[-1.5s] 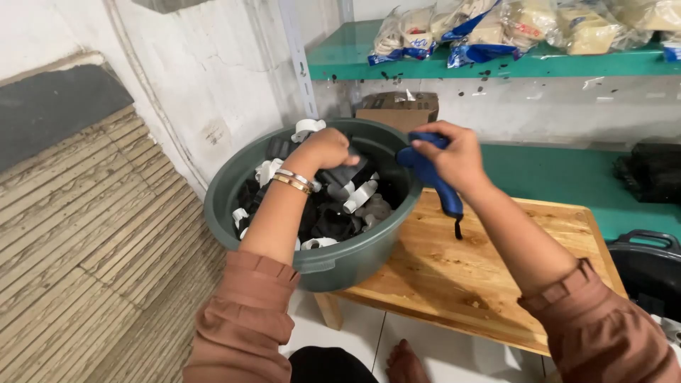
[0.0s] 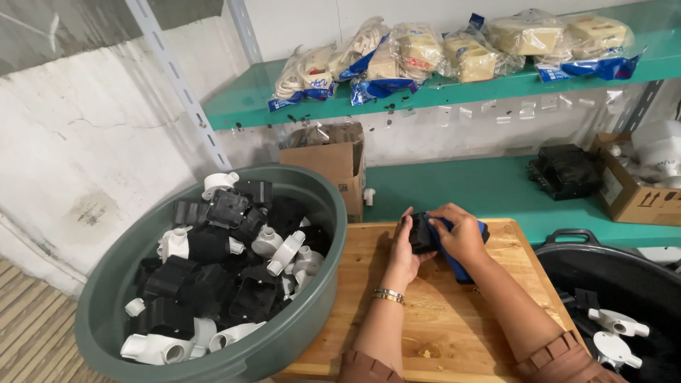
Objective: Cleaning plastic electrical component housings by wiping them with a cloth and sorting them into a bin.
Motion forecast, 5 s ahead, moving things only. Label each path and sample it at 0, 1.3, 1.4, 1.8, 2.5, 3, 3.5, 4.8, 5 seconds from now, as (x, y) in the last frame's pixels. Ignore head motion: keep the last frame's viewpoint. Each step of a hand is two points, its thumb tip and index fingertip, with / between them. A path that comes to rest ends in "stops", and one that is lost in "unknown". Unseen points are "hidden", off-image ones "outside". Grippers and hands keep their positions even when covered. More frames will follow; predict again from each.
black plastic electrical box: (422, 233) (418, 240) (416, 239) (410, 237) (416, 238) (424, 244) (416, 231) (411, 223) (413, 226)
blue cloth with black trim: (460, 247) (471, 250) (470, 251) (468, 249) (476, 240) (481, 246) (469, 247) (489, 217) (491, 221)
left hand: (409, 212)/(412, 206) (407, 216)/(418, 227) (406, 214)/(415, 226) (397, 214)/(407, 220) (406, 215)/(415, 226) (418, 220)/(426, 232) (395, 214)/(412, 209) (434, 237)/(396, 202) (433, 238)/(408, 205)
right hand: (431, 220)/(426, 215) (428, 230)/(424, 229) (422, 234)/(420, 234) (419, 235)/(418, 235) (425, 228)/(425, 231) (428, 229)/(428, 231) (459, 212)/(461, 211) (438, 221)/(436, 220) (432, 224)/(434, 225)

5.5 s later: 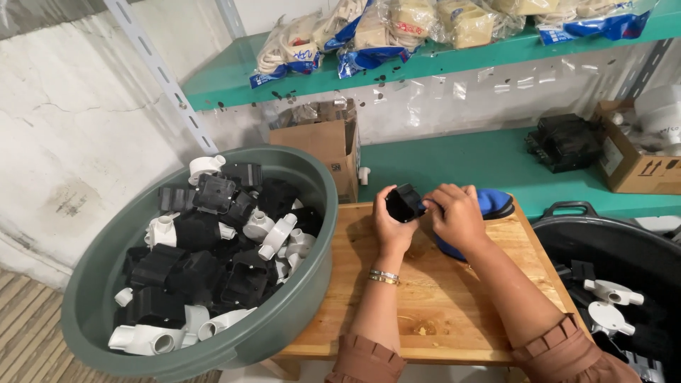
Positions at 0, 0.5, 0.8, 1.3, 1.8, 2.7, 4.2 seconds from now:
blue cloth with black trim: (483, 211) (478, 221) (491, 197) (483, 198) (486, 203) (477, 209) (478, 197)
left hand: (418, 214)/(395, 183) (415, 220)/(399, 186) (412, 217)/(408, 190) (406, 212)/(407, 193) (413, 214)/(408, 194) (420, 219)/(404, 197) (432, 214)/(397, 189)
right hand: (424, 203)/(427, 206) (449, 187)/(447, 189) (429, 205)/(429, 203) (420, 206)/(422, 206) (425, 199)/(428, 200) (420, 205)/(422, 205) (421, 205)/(422, 207)

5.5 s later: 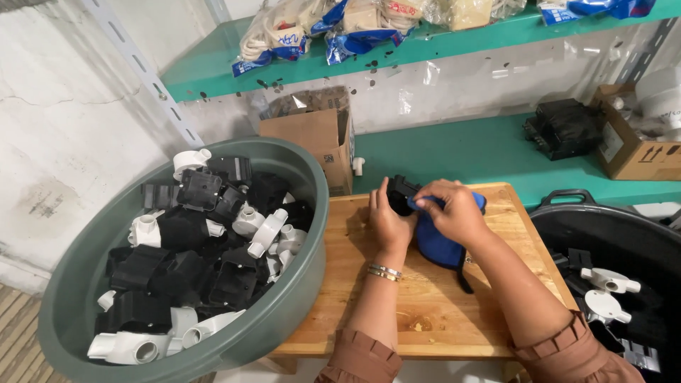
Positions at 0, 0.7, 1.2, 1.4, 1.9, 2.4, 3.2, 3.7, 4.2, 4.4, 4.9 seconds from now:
black plastic electrical box: (402, 196) (414, 198) (419, 200) (423, 199) (421, 198) (409, 195) (418, 204) (411, 199) stops
blue cloth with black trim: (444, 234) (469, 239) (460, 240) (456, 240) (460, 241) (471, 220) (462, 221) (458, 222) (454, 232) stops
left hand: (413, 212)/(386, 177) (419, 215)/(401, 178) (420, 215)/(407, 180) (422, 216)/(410, 179) (418, 214)/(410, 179) (424, 211)/(396, 175) (438, 215)/(410, 184) (427, 213)/(398, 177) (425, 217)/(402, 179) (427, 217)/(404, 179) (431, 216)/(403, 182)
right hand: (418, 202)/(417, 200) (436, 202)/(434, 199) (433, 198)/(429, 192) (436, 195)/(434, 189) (438, 197)/(437, 191) (461, 173)/(460, 168) (432, 195)/(433, 191) (439, 184)/(438, 184) (424, 199)/(424, 201) (432, 194)/(433, 195) (427, 195)/(427, 195)

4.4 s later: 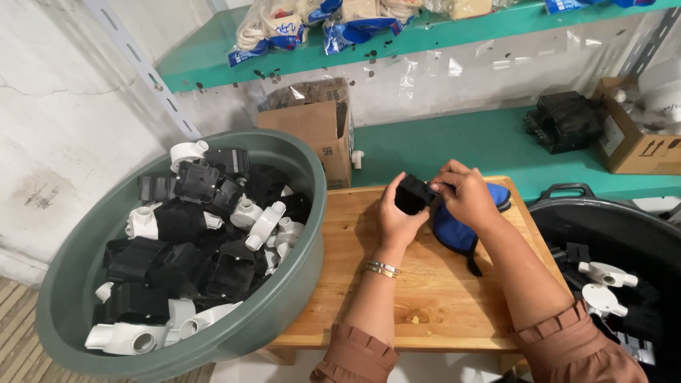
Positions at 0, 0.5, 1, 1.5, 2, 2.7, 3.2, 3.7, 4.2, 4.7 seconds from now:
left hand: (426, 210)/(404, 172) (430, 209)/(403, 175) (425, 205)/(396, 175) (426, 213)/(406, 172) (417, 216)/(415, 177) (414, 218)/(413, 178) (413, 217)/(411, 178) (418, 218)/(412, 178) (422, 212)/(411, 173) (422, 199)/(409, 174)
right hand: (431, 187)/(432, 188) (426, 188)/(426, 188) (419, 193)/(419, 190) (445, 175)/(444, 171) (424, 196)/(425, 193) (427, 196)/(429, 192) (421, 197)/(423, 196) (429, 190)/(430, 189) (445, 180)/(447, 177) (434, 181)/(436, 177)

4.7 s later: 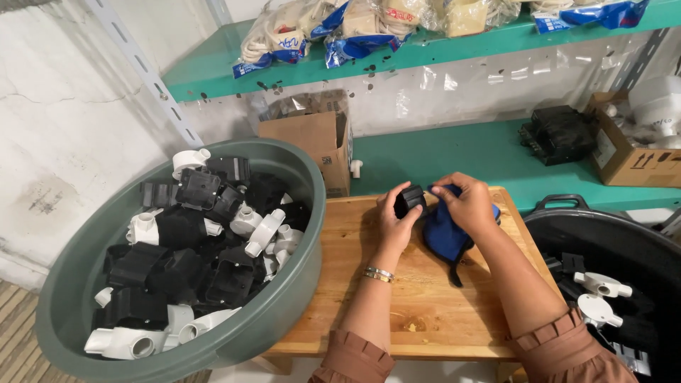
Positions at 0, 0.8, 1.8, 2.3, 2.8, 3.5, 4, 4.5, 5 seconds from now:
blue cloth with black trim: (450, 229) (443, 232) (449, 234) (468, 224) (456, 228) (467, 224) (454, 232) (464, 225) (450, 228)
left hand: (421, 207)/(408, 182) (422, 220)/(395, 177) (420, 223)/(402, 180) (420, 220)/(389, 178) (422, 227)/(409, 183) (416, 223)/(410, 182) (418, 224)/(413, 184) (422, 226)/(414, 186) (436, 217)/(400, 181)
right hand: (432, 189)/(434, 185) (417, 198)/(418, 197) (426, 199)/(425, 197) (458, 183)/(458, 180) (433, 194)/(432, 193) (445, 187)/(448, 187) (431, 202)/(431, 198) (449, 186)/(449, 183) (433, 193)/(431, 190)

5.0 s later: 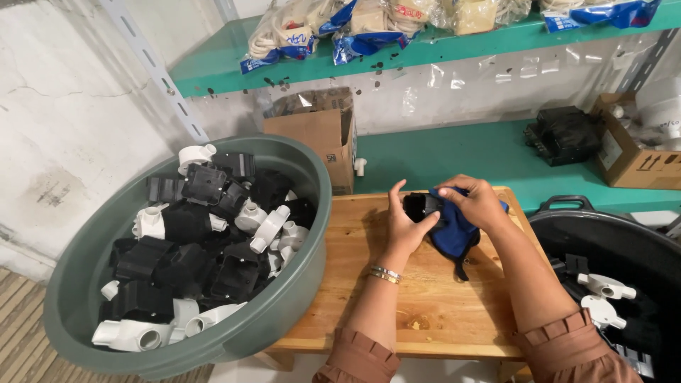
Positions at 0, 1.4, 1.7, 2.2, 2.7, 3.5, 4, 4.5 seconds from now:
left hand: (441, 217)/(405, 180) (427, 219)/(397, 176) (432, 212)/(393, 175) (428, 211)/(390, 177) (431, 219)/(403, 184) (436, 232)/(422, 187) (430, 226)/(423, 184) (425, 230)/(422, 180)
right hand: (438, 192)/(436, 190) (421, 200)/(422, 201) (444, 187)/(445, 189) (431, 195)/(433, 195) (455, 180)/(454, 182) (438, 192)/(438, 193) (458, 181)/(458, 182) (435, 189)/(435, 190)

